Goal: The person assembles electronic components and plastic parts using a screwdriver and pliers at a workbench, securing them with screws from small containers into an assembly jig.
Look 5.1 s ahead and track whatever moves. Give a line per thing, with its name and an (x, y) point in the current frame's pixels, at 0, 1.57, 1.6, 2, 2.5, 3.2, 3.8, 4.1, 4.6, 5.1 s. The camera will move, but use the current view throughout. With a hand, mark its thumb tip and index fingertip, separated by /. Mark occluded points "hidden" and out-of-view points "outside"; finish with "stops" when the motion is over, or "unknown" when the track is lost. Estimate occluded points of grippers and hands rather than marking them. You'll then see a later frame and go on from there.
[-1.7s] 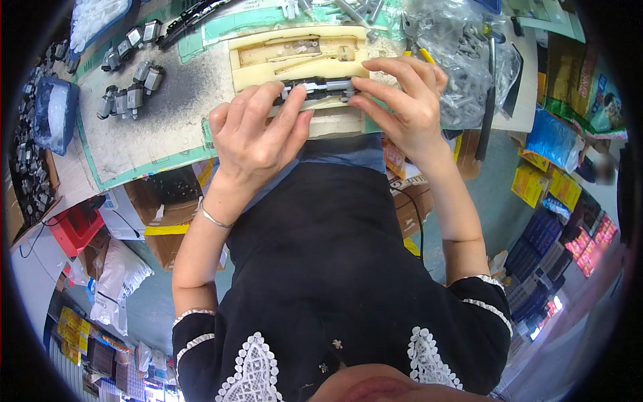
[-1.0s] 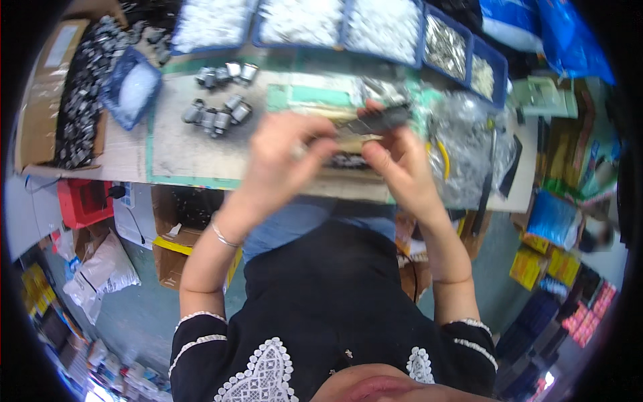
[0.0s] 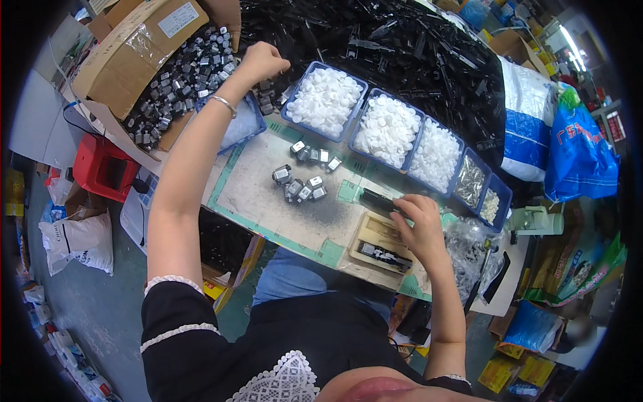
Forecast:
small hammer with yellow tip: (481, 271) (487, 269) (488, 269) (500, 268) (430, 290) (441, 287) (410, 274) (402, 273) (467, 251) (478, 276)
black plastic housing cover: hidden (394, 258) (394, 258) (392, 258) (397, 258) (397, 260) (380, 252) (380, 252) (380, 252) (399, 260)
left hand: (285, 66)/(279, 67) (370, 256)/(381, 245) (372, 259)/(383, 248) (373, 260)/(384, 250) (379, 259)/(383, 253) (380, 260)/(390, 250) (367, 289)/(367, 287) (366, 290)/(368, 286) (367, 283)/(373, 284) (385, 266)/(395, 251)
right hand: (396, 215)/(399, 202) (489, 251)/(500, 250) (490, 250)/(502, 250) (495, 255)/(495, 251) (420, 276)/(426, 265) (436, 276)/(437, 274) (393, 265)/(396, 249) (380, 264)/(381, 251) (463, 241)/(470, 232) (451, 267)/(457, 264)

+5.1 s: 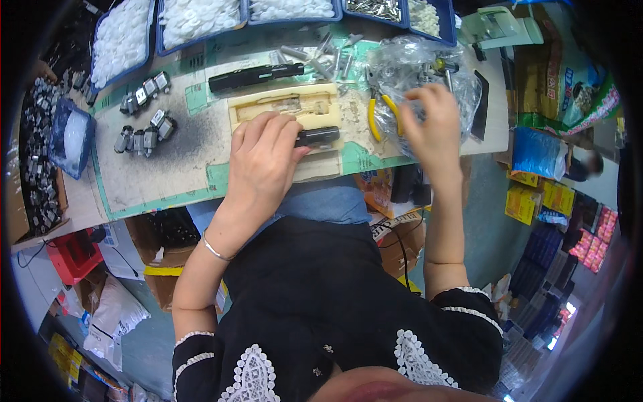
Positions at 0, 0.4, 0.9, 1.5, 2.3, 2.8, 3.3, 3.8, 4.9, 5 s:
yellow-handled pliers: (382, 109) (378, 108) (348, 142) (326, 174) hidden hidden (369, 101) stops
black housing half with motor and gears: (303, 140) (266, 117) (271, 142) (281, 171) hidden hidden hidden hidden hidden hidden
long black plastic housing half: (256, 76) (256, 76) (256, 76) (256, 76) (253, 71) (270, 122) (284, 141) stops
black plastic housing cover: (303, 137) (271, 116) (268, 141) (278, 168) hidden hidden hidden hidden hidden hidden
small silver motor: hidden hidden hidden hidden hidden hidden (175, 133) (246, 143) (256, 146) (256, 146)
left hand: (301, 151)/(298, 127) (272, 123)/(273, 96) (285, 139)/(283, 116) (282, 174)/(282, 150) (199, 229)/(193, 222) (177, 129)/(170, 112) (189, 129)/(179, 114) (251, 148)/(234, 141) (259, 77)/(258, 64) (257, 60)/(259, 43)
right hand: (405, 108)/(412, 102) (391, 106)/(400, 107) (337, 166)/(361, 185) (320, 186)/(333, 174) (277, 72)/(275, 53) (303, 130)/(299, 115) (326, 155)/(314, 134) (313, 161)/(317, 150) (374, 9)/(379, 8) (369, 1)/outside

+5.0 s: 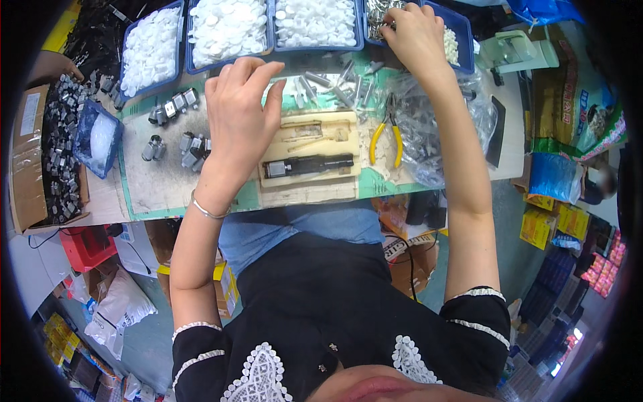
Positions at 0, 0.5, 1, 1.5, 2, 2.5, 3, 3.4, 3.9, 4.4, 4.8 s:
white plastic gear: hidden (298, 22) (316, 88) (307, 180) (293, 167) stops
white plastic gear: hidden hidden hidden hidden hidden hidden hidden hidden (280, 90) (284, 110) (302, 181)
thin metal pin: hidden (387, 21) (327, 87) (316, 179) (298, 166) hidden hidden hidden hidden hidden hidden
thin metal pin: hidden hidden hidden hidden hidden hidden hidden (344, 49) (290, 92) (291, 111) (298, 143)
left hand: (279, 85)/(281, 70) (303, 22)/(296, 14) (297, 86)/(318, 82) (299, 195)/(305, 184) (284, 189)/(290, 174) (293, 179)/(290, 176) (234, 62)/(226, 55) (235, 43)/(228, 50) (266, 93)/(273, 92) (273, 115)/(279, 117) (297, 191)/(285, 163)
right hand: (387, 25)/(391, 21) (384, 21)/(385, 16) (334, 90)/(360, 95) (322, 186)/(323, 174) (310, 164)/(306, 161) (327, 129)/(336, 120) (383, 21)/(387, 19) (350, 43)/(350, 39) (298, 97)/(315, 91) (298, 123)/(315, 127) (316, 191)/(308, 180)

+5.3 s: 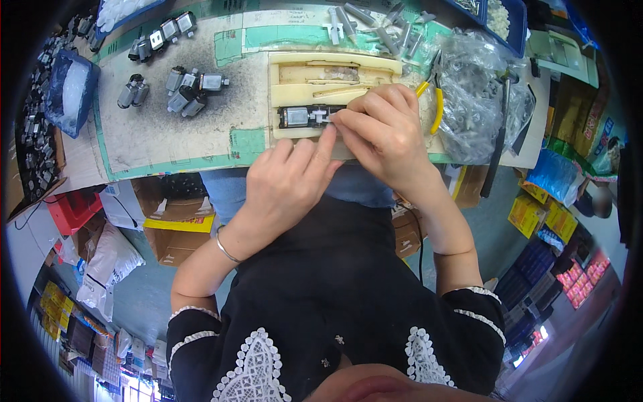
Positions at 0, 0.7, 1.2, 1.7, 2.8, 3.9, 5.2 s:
white plastic gear: hidden hidden hidden (118, 26) (326, 99) (340, 117) (337, 115)
thin metal pin: hidden hidden hidden outside (334, 107) (342, 118) hidden
left hand: (329, 162)/(331, 130) (158, 16)/(156, 7) (170, 20)/(173, 7) (123, 24)/(118, 29) (321, 120)/(316, 72) (314, 145)/(324, 123) (310, 30)/(285, 40)
right hand: (345, 130)/(344, 123) outside outside outside (341, 121)/(364, 131) (357, 121)/(363, 116) (432, 66)/(436, 57)

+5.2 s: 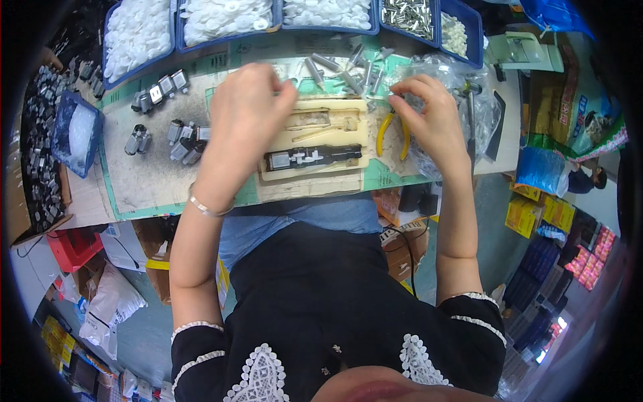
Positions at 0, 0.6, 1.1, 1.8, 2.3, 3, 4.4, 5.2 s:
black plastic housing cover: hidden hidden hidden hidden hidden hidden outside (319, 162)
white plastic plunger rod: hidden (170, 128) (84, 139) (207, 134) (270, 147) (320, 155) (312, 163) hidden
gray plastic cylinder: hidden (365, 64) (372, 75) (294, 118) (302, 144) (342, 151) (339, 160) hidden
left hand: (287, 82)/(267, 92) (171, 144)/(167, 120) (81, 137)/(81, 129) (188, 147)/(183, 126) (258, 160)/(252, 137) (306, 176)/(312, 159) outside (297, 180)/(304, 162)
right hand: (396, 98)/(399, 89) (371, 72)/(368, 62) (377, 78)/(375, 58) (297, 153)/(291, 110) (311, 175)/(310, 141) (352, 172)/(352, 154) (360, 95)/(357, 71) (385, 169)/(396, 132)

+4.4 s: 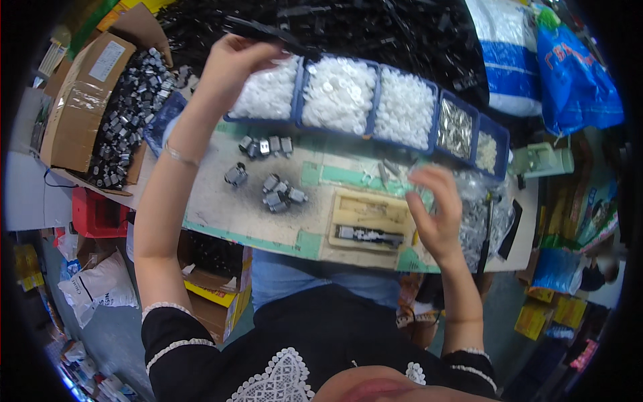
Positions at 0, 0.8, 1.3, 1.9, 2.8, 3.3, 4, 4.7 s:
small hammer with yellow tip: (488, 229) (488, 229) (494, 221) (429, 261) (402, 247) (379, 256) (496, 217) (492, 228)
black plastic housing cover: (273, 37) (373, 236) (377, 234) (378, 233) (364, 230) stops
left hand: (274, 50)/(276, 43) (352, 247)/(362, 234) (360, 243)/(370, 231) (365, 235)/(362, 234) (361, 267)/(357, 268) (357, 270)/(360, 260) (370, 245)/(379, 224) (373, 212)/(381, 202)
right hand: (411, 195)/(412, 179) (415, 251)/(428, 224) (493, 196)/(502, 188) (419, 246)/(420, 231) (378, 231)/(380, 216) (353, 245)/(350, 225) (495, 199)/(500, 198) (429, 225)/(436, 225)

